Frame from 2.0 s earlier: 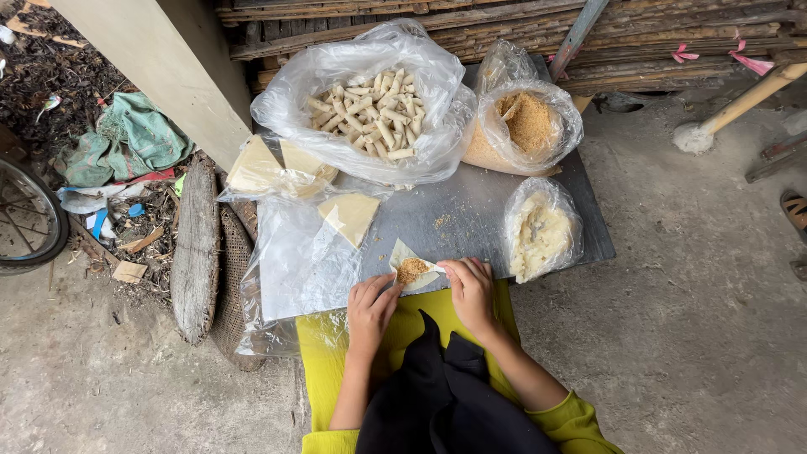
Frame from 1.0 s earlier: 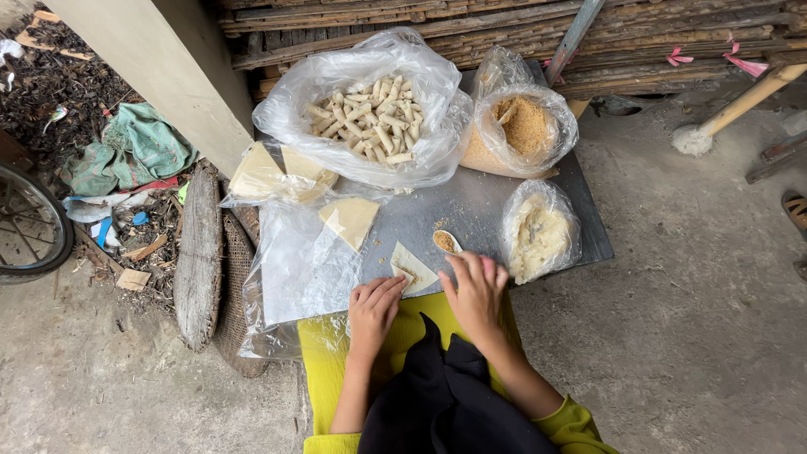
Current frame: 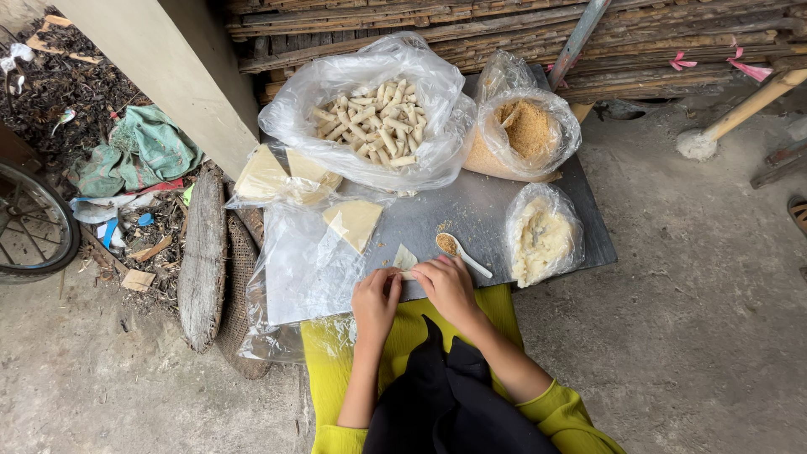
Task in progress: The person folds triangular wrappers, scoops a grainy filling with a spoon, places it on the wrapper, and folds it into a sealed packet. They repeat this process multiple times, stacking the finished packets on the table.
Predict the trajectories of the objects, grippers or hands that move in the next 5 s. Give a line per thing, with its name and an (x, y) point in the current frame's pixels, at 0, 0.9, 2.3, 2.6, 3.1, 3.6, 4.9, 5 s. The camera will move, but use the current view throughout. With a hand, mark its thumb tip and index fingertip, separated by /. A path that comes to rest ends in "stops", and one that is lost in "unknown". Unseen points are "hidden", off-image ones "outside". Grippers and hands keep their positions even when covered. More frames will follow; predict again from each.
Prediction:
filled pastry wrapper: (405, 265) (406, 262) (405, 258) (403, 256) (403, 254) (399, 253) (424, 158) (424, 132)
left hand: (399, 277)/(396, 274) (403, 281)/(402, 270) (405, 271)/(403, 259) (404, 268)/(402, 261) (403, 266)/(399, 257) (400, 262)/(397, 251) (307, 345)/(305, 335) (282, 363)/(278, 353)
right hand: (414, 273)/(416, 270) (411, 278)/(413, 271) (411, 268)/(412, 263) (411, 269)/(410, 258) (409, 264)/(407, 253) (412, 259)/(405, 251) (431, 169)/(438, 157) (432, 144)/(434, 130)

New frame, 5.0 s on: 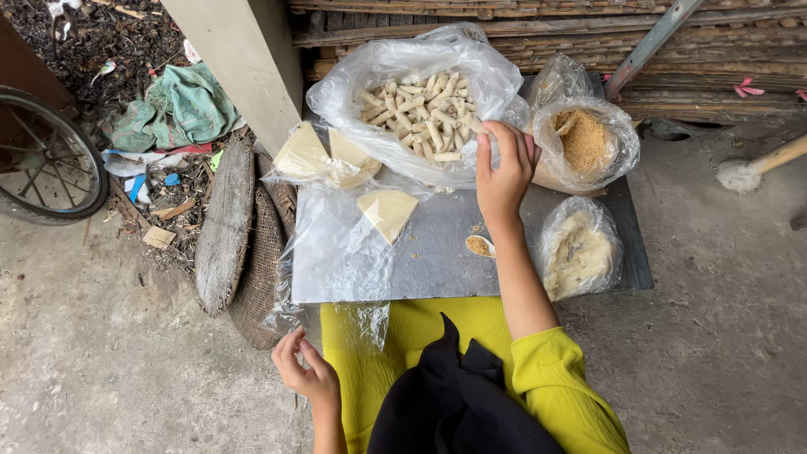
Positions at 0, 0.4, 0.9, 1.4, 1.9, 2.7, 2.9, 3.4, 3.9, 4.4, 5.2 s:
white plastic spoon: (487, 248) (487, 252) (518, 228) stops
stack of triangular wrappers: (387, 211) (387, 211) (387, 211) (387, 211) (400, 245) (397, 282) (383, 278) (336, 311) (237, 352) (325, 268) (323, 261)
clear flat plastic bag: (338, 267) (338, 269) (344, 273) (340, 262) (354, 297) (353, 340) (349, 328) (356, 261) (339, 267) (320, 278) (320, 278)
left hand: (301, 338)/(298, 328) (311, 329)/(316, 325) (362, 284)/(367, 275) (360, 209)/(358, 201) (391, 247)/(383, 229) (384, 279)/(379, 265) (351, 286)/(354, 280) (317, 320)/(318, 308) (224, 381)/(208, 368) (322, 295)/(315, 300) (326, 291)/(319, 280)
right hand: (482, 140)/(488, 127) (493, 265)/(504, 242) (525, 245)/(537, 234) (455, 278)/(461, 260) (454, 283)/(451, 267) (415, 280)/(410, 260) (407, 260)/(406, 248) (429, 201)/(425, 197) (411, 228)/(427, 216) (412, 238)/(414, 217) (377, 267)/(368, 257)

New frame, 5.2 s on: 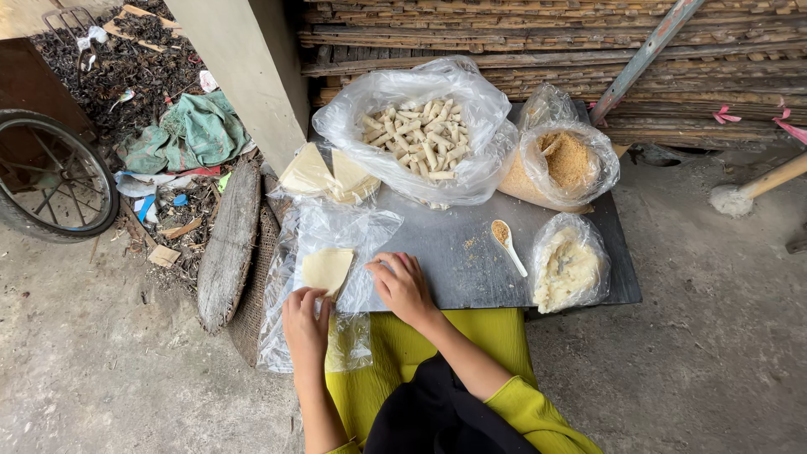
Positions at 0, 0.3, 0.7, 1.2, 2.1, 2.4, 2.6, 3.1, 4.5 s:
single triangular wrapper: hidden hidden (329, 265) (422, 249) (426, 238) (432, 233) stops
single triangular wrapper: hidden hidden hidden hidden (327, 264) (375, 292) (389, 265) (431, 248) (433, 250)
left hand: (329, 299)/(322, 289) (339, 295)/(337, 290) (330, 285)/(329, 286) (361, 305)/(348, 283) (324, 286)/(320, 281) (372, 297)/(368, 292) (386, 292)/(375, 272) (409, 263)/(406, 243) (416, 270)/(412, 258)
right hand: (377, 277)/(369, 267) (382, 271)/(374, 260) (380, 274)/(374, 257) (442, 243)/(441, 238) (428, 269)/(426, 235) (382, 298)/(377, 282) (409, 271)/(405, 263) (456, 261)/(454, 256) (456, 266)/(451, 252)

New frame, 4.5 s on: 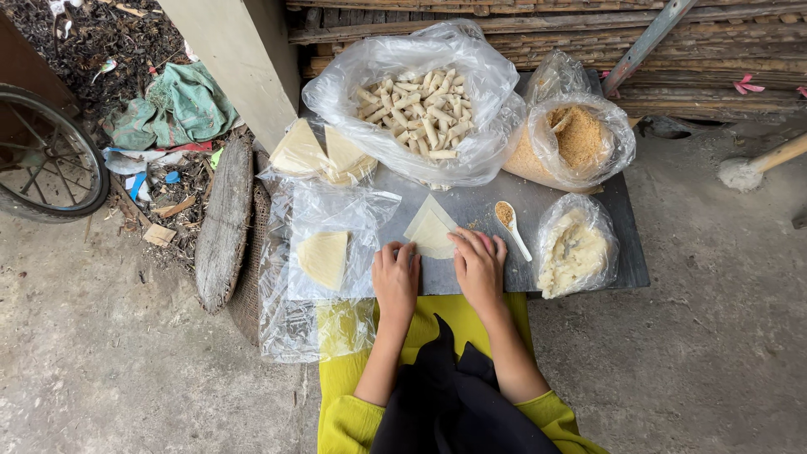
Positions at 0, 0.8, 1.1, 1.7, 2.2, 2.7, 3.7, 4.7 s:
single triangular wrapper: hidden (319, 253) (323, 250) (406, 266) (430, 248) (432, 261) (432, 254) (432, 254)
left hand: (415, 255)/(411, 243) (323, 284)/(324, 276) (319, 276)/(317, 271) (407, 288)/(398, 268) (415, 268)/(413, 262) (422, 285)/(419, 276) (346, 284)/(345, 271) (330, 271)/(327, 267)
right hand: (457, 251)/(452, 235) (440, 252)/(432, 243) (435, 255)/(427, 245) (415, 277)/(416, 267) (449, 267)/(449, 261) (450, 275)/(450, 269) (475, 274)/(470, 264) (457, 280)/(452, 269)

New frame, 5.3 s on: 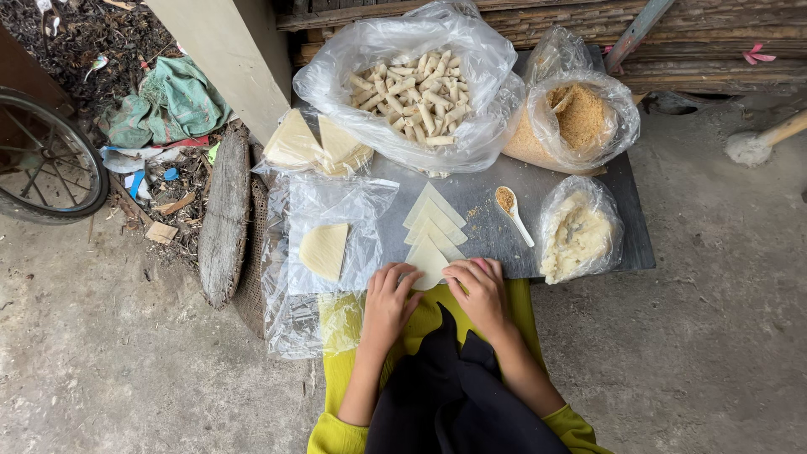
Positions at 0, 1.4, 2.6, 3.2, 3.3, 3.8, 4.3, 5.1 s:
left hand: (419, 296)/(418, 272) (405, 306)/(412, 293) (471, 291)/(481, 279) (523, 253)/(542, 233) (528, 254)/(543, 234) (494, 261)/(497, 242) (433, 273)/(405, 241) (432, 273)/(403, 242)
right hand: (449, 277)/(448, 271) (578, 291)/(567, 260) (585, 267)/(563, 251) (575, 287)/(561, 266) (575, 288)/(562, 272) (569, 299)/(551, 278) (455, 270)/(430, 243) (452, 247)/(440, 223)

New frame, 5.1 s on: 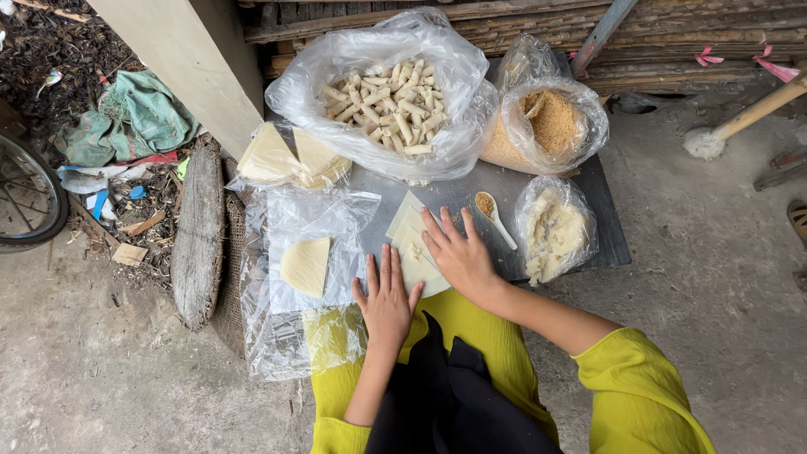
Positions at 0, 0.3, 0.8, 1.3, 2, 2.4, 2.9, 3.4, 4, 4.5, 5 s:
right hand: (440, 253)/(426, 229) (442, 259)/(409, 236) (443, 268)/(405, 250) (447, 254)/(405, 240) (440, 232)/(404, 213) (445, 255)/(409, 242) (439, 233)/(400, 217) (445, 230)/(399, 217) (435, 215)/(402, 194) (439, 211)/(414, 191) (461, 207)/(442, 188)

